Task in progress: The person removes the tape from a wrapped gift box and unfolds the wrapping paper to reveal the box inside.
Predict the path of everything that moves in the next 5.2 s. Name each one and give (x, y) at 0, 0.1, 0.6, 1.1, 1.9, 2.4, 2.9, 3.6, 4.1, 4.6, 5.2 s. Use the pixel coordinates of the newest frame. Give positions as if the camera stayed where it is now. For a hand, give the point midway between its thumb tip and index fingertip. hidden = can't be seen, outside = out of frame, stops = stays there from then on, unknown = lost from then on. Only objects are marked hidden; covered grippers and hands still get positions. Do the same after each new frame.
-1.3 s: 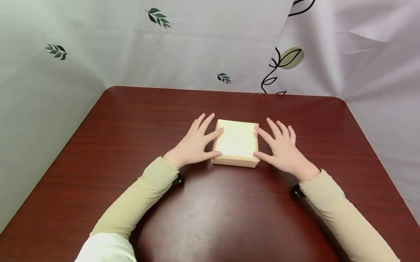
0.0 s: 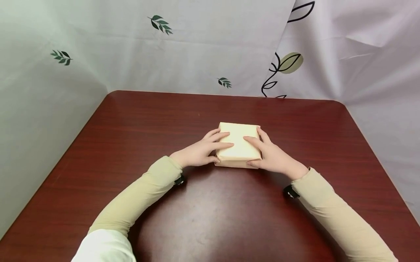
gift box wrapped in cream paper: (238, 145) (238, 145) (239, 141) (237, 137) (239, 130) (238, 131) (235, 133) stops
left hand: (224, 155) (224, 155) (226, 146) (225, 134) (221, 118) (220, 115) (218, 118) (217, 121) (213, 116) (216, 119) (221, 133)
right hand: (244, 151) (245, 150) (249, 143) (249, 145) (255, 111) (249, 114) (244, 119) (243, 120) (248, 118) (252, 114) (241, 123)

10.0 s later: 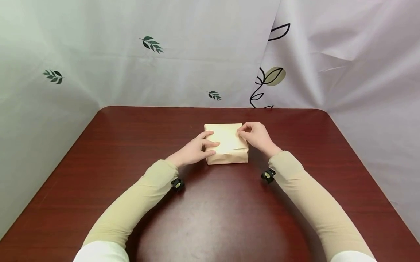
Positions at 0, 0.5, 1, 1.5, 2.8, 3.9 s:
right hand: (237, 133) (231, 135) (231, 135) (235, 137) (238, 133) (245, 129)

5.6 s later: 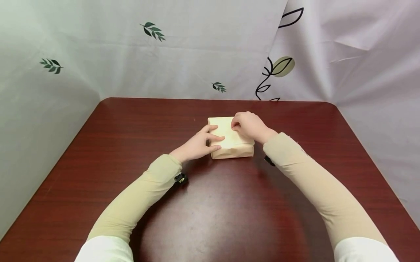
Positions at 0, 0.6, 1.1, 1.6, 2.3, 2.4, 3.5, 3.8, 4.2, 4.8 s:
right hand: (231, 128) (231, 129) (232, 129) (232, 127) (232, 129) (232, 129) (245, 124) (248, 123) (247, 121) (239, 130)

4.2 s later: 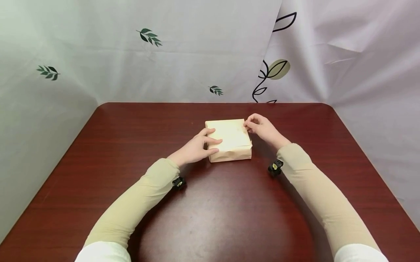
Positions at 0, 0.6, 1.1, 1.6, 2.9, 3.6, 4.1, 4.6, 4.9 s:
right hand: (244, 123) (236, 133) (237, 131) (234, 130) (238, 130) (241, 129) (246, 127) stops

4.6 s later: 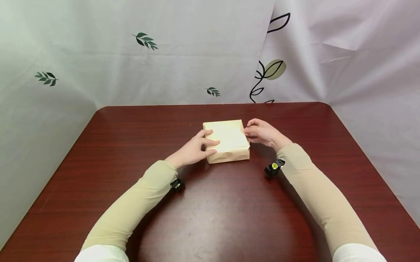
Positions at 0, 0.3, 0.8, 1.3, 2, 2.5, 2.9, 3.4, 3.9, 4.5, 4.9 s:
left hand: (215, 148) (215, 148) (215, 148) (215, 148) (220, 146) (238, 141) stops
right hand: (244, 128) (245, 129) (251, 128) (254, 129) (245, 130) (246, 129) (250, 128) (258, 128) (262, 129) (268, 121) (253, 134)

